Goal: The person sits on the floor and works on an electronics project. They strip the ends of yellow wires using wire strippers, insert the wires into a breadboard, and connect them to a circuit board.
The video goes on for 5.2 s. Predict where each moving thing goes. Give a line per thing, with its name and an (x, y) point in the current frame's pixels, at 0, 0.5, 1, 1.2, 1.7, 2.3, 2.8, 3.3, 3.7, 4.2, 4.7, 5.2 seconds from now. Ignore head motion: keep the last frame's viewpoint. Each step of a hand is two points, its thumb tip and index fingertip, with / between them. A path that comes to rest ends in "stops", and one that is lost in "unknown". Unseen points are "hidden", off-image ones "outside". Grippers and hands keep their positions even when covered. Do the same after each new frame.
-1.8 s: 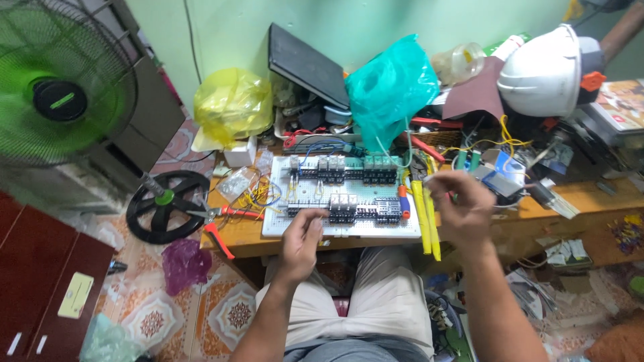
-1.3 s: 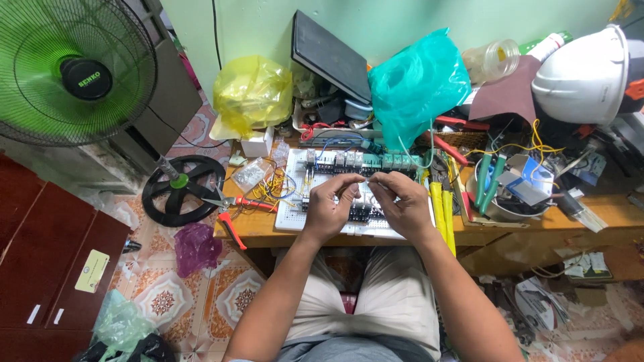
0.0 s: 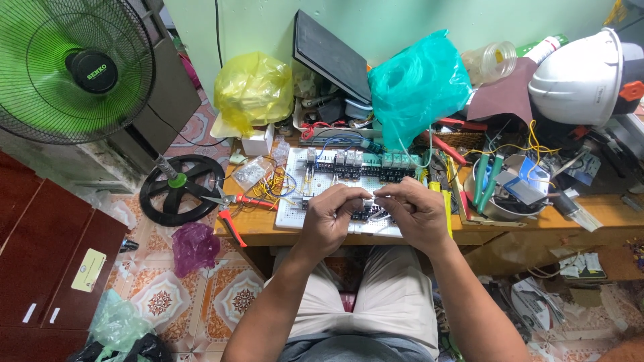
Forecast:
short yellow wire: (366, 197) (367, 197) (367, 196) (367, 196) (368, 201) (363, 201) (359, 200) (348, 188) (360, 207) (367, 211) stops
white sleeve tubing: (377, 213) (378, 213) (379, 215) (379, 215) (380, 216) (379, 221) (372, 194) (437, 165) (405, 157) (394, 168) (386, 174) (383, 183)
left hand: (363, 197)/(372, 197) (361, 196)/(371, 194) (362, 198)/(373, 193) (364, 199)/(373, 193) (366, 203)/(372, 198) (365, 203)/(367, 192) (362, 200)/(365, 198) (341, 191)/(354, 179) (366, 208)/(370, 194) (369, 213)/(374, 206) (370, 212)/(374, 207) (372, 217)/(376, 205)
right hand: (378, 196)/(375, 191) (379, 197)/(376, 190) (380, 197)/(378, 189) (380, 197)/(379, 189) (380, 197)/(376, 191) (377, 202)/(374, 196) (395, 213)/(402, 174) (424, 192)/(423, 177) (388, 202)/(382, 202) (385, 205)/(380, 200) (383, 208)/(377, 203) (381, 210)/(378, 208)

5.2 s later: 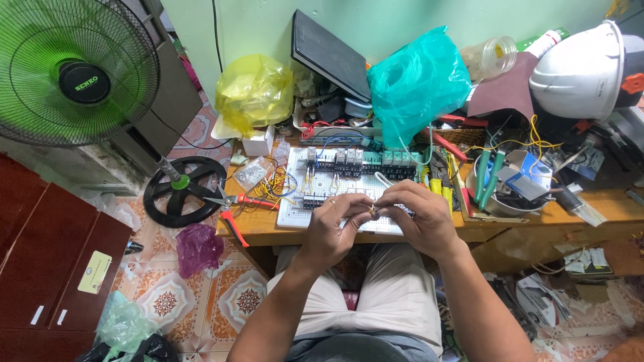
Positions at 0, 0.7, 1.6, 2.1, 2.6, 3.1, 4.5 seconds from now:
short yellow wire: (369, 208) (366, 222) (360, 217) (364, 213) (331, 247) (318, 210) (295, 238)
white sleeve tubing: (382, 180) (370, 205) (369, 211) (362, 215) (495, 145) (462, 159) (462, 159)
left hand: (372, 214)/(375, 202) (372, 225)/(374, 213) (357, 217)/(360, 217) (358, 215)/(357, 222) (320, 220)/(323, 227) (312, 205)/(318, 206) (295, 236)/(298, 235)
right hand: (381, 207)/(377, 205) (374, 227)/(371, 223) (377, 214)/(375, 215) (379, 210)/(377, 204) (438, 169)/(440, 162) (441, 186)/(440, 168) (256, 173)/(257, 171)

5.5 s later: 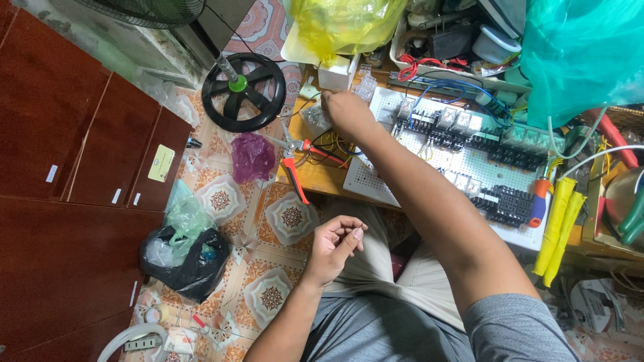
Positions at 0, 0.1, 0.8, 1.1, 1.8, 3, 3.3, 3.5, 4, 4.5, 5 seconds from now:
short yellow wire: (360, 228) (361, 227) (414, 206) (440, 218) (445, 235) (442, 260) (444, 263) (436, 268) (415, 249) (417, 227) (434, 226)
yellow-handled crimping pliers: (565, 213) (565, 213) (565, 213) (565, 213) (565, 213) (565, 213) (565, 213) (565, 213) (565, 213) (601, 261) (551, 300)
small metal crimp terminal: hidden hidden (444, 194) (448, 219) (449, 233) (447, 261) (449, 263) hidden hidden hidden hidden
left hand: (361, 230)/(365, 228) (361, 230)/(365, 227) (414, 208)/(416, 204) (444, 217)/(447, 211) (449, 237)/(455, 235) (444, 271)/(452, 252) (443, 276)/(455, 264) (434, 272)/(445, 259) (416, 251)/(424, 240) (422, 237)/(427, 220) (434, 235)/(442, 221)
right hand: (332, 107)/(330, 105) (331, 109)/(329, 107) (449, 198)/(449, 190) (456, 205)/(451, 203) (459, 225)/(454, 222) (451, 259)/(456, 243) (444, 262)/(462, 244) (511, 254)/(527, 245) (535, 264)/(586, 244) (591, 331)/(572, 304) (518, 325)/(508, 321)

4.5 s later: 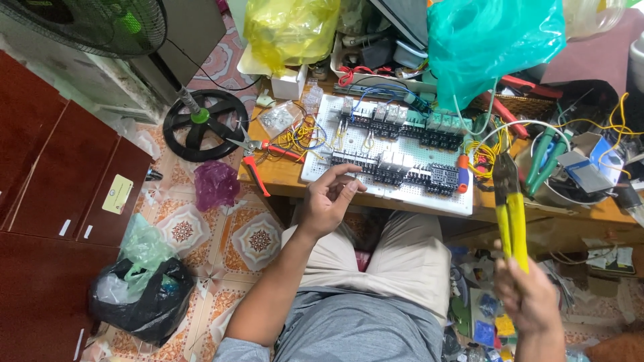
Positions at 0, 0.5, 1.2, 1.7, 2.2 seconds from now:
short yellow wire: (353, 178) (366, 173) (371, 202) (376, 209) (379, 212)
yellow-handled crimping pliers: (509, 206) (481, 247) (428, 218) (428, 223) (430, 223)
left hand: (358, 185)/(361, 172) (366, 181)/(371, 169) (377, 203)/(386, 195) (381, 210)/(394, 205) (386, 214)/(395, 208)
right hand: (510, 261)/(496, 246) (457, 271)/(450, 273) (461, 250)/(439, 207) (460, 249)/(438, 209) (461, 239)/(445, 205)

